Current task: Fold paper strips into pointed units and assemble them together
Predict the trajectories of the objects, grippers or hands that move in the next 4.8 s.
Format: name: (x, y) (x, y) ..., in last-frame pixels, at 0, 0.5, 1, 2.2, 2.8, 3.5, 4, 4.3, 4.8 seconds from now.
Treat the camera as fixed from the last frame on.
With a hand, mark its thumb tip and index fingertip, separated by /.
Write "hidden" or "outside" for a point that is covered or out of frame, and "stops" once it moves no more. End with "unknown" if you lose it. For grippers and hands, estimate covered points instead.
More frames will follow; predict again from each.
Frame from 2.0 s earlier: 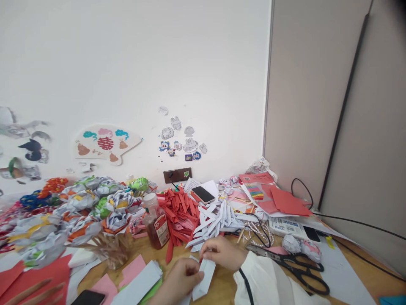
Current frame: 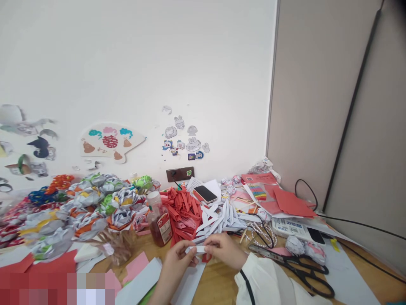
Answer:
white folded paper strip: (199, 250) (204, 253) (206, 257) (205, 257) (200, 250) (200, 246) (200, 244) (199, 243) (197, 248)
left hand: (199, 247)/(196, 248) (201, 248)/(197, 254) (202, 251)/(199, 259) (204, 254)/(201, 262) (201, 250)/(200, 251) (197, 246)/(193, 239) (191, 242)/(189, 242) (190, 242)/(189, 244) (190, 240)/(190, 246)
right hand: (204, 248)/(202, 253) (207, 246)/(208, 256) (207, 247)/(210, 260) (207, 251)/(205, 257) (205, 249)/(202, 246) (204, 249)/(202, 242) (205, 247)/(206, 247) (204, 246)/(211, 251) (200, 253)/(208, 260)

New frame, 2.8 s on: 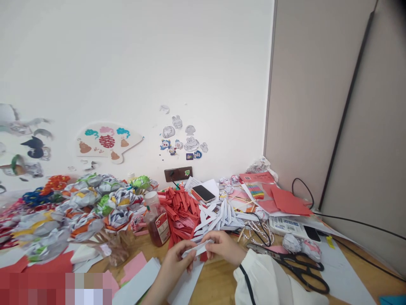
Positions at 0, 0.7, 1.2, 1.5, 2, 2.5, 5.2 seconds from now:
white folded paper strip: (199, 249) (198, 245) (198, 243) (197, 242) (195, 247) (192, 248) (234, 251)
left hand: (199, 249)/(198, 250) (195, 245)/(191, 239) (189, 242)/(187, 242) (188, 241)/(187, 244) (188, 239)/(188, 245) (184, 238)/(187, 248) (194, 246)/(193, 254)
right hand: (204, 248)/(201, 246) (202, 249)/(200, 241) (203, 246)/(204, 246) (203, 245)/(209, 250) (199, 252)/(206, 259) (204, 247)/(205, 265) unknown

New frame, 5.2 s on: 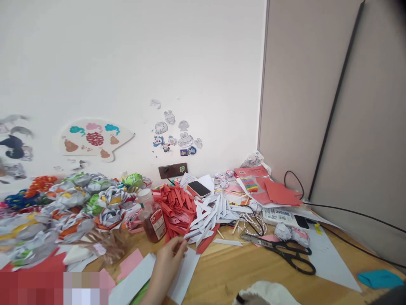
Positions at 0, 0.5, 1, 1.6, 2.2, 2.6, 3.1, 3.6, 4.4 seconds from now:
white paper strip: (184, 275) (179, 285) (182, 260) (186, 233) (187, 235) (188, 235) (194, 251) stops
left hand: (190, 240)/(189, 247) (180, 232)/(179, 237) (180, 233)/(181, 238) (194, 240)/(194, 234) (191, 243)/(187, 224) (193, 243)/(189, 226) (200, 246)/(202, 237) (197, 244)/(201, 245) (197, 245)/(197, 248)

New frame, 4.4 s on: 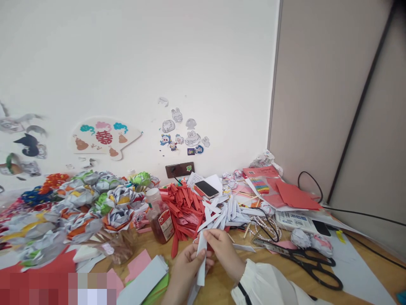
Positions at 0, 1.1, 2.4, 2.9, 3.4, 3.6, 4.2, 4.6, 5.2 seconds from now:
white paper strip: (202, 258) (202, 258) (209, 241) (213, 242) (207, 245) (202, 255) (207, 264) stops
left hand: (207, 249)/(207, 253) (209, 250)/(206, 252) (206, 246)/(205, 256) (208, 249)/(204, 261) (206, 245)/(203, 249) (200, 245)/(200, 241) (198, 243)/(197, 245) (200, 244)/(198, 251) (197, 243)/(197, 248)
right hand: (204, 231)/(198, 242) (203, 234)/(198, 243) (203, 235)/(199, 237) (222, 213)/(218, 221) (206, 236)/(206, 245) (204, 243)/(204, 253) (201, 246)/(198, 245) (203, 244)/(200, 247) (201, 249)/(196, 253)

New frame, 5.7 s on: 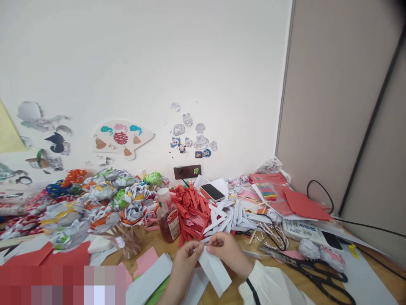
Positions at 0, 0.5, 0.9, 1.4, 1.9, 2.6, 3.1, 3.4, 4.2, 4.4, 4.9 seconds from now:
white paper strip: (214, 269) (214, 272) (215, 267) (207, 254) (202, 226) (204, 229) (204, 230) (204, 230) (206, 229) (205, 231) (205, 234)
left hand: (206, 244)/(205, 251) (206, 246)/(207, 252) (207, 247)/(206, 255) (205, 248)/(208, 253) (201, 240)/(198, 243) (205, 244)/(201, 253) (209, 245)/(204, 256) (207, 243)/(204, 254) (209, 246)/(205, 255) (209, 246)/(206, 255) (207, 244)/(204, 259)
right hand: (206, 248)/(209, 248) (208, 249)/(208, 251) (209, 248)/(209, 253) (207, 243)/(208, 248) (205, 246)/(204, 251) (207, 244)/(207, 246) (209, 242)/(207, 245) (208, 246)/(206, 250) (210, 244)/(206, 242) (209, 246)/(205, 243) (212, 242)/(208, 233)

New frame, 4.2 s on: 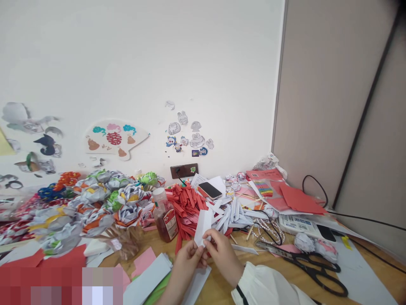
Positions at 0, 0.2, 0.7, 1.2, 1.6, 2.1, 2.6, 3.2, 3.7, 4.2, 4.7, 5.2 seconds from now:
white paper strip: (203, 228) (202, 229) (202, 233) (203, 249) (206, 259) (209, 260) (209, 261) (210, 265) (213, 263) (213, 265) (212, 260) (203, 230)
left hand: (206, 244)/(202, 254) (206, 244)/(204, 253) (204, 242)/(202, 257) (204, 244)/(204, 237) (201, 241)/(198, 246) (201, 242)/(198, 249) (201, 242)/(199, 247) (203, 243)/(200, 249) (207, 248)/(203, 256) (208, 250)/(204, 260) (207, 250)/(208, 256) (196, 237)/(194, 243)
right hand: (207, 242)/(203, 241) (207, 244)/(202, 242) (209, 240)/(205, 232) (207, 243)/(203, 230) (205, 244)/(205, 249) (207, 243)/(201, 245) (205, 244)/(200, 245) (205, 246)/(202, 243) (207, 244)/(200, 246) (208, 249)/(200, 246) (208, 243)/(201, 246) (203, 250)/(199, 254)

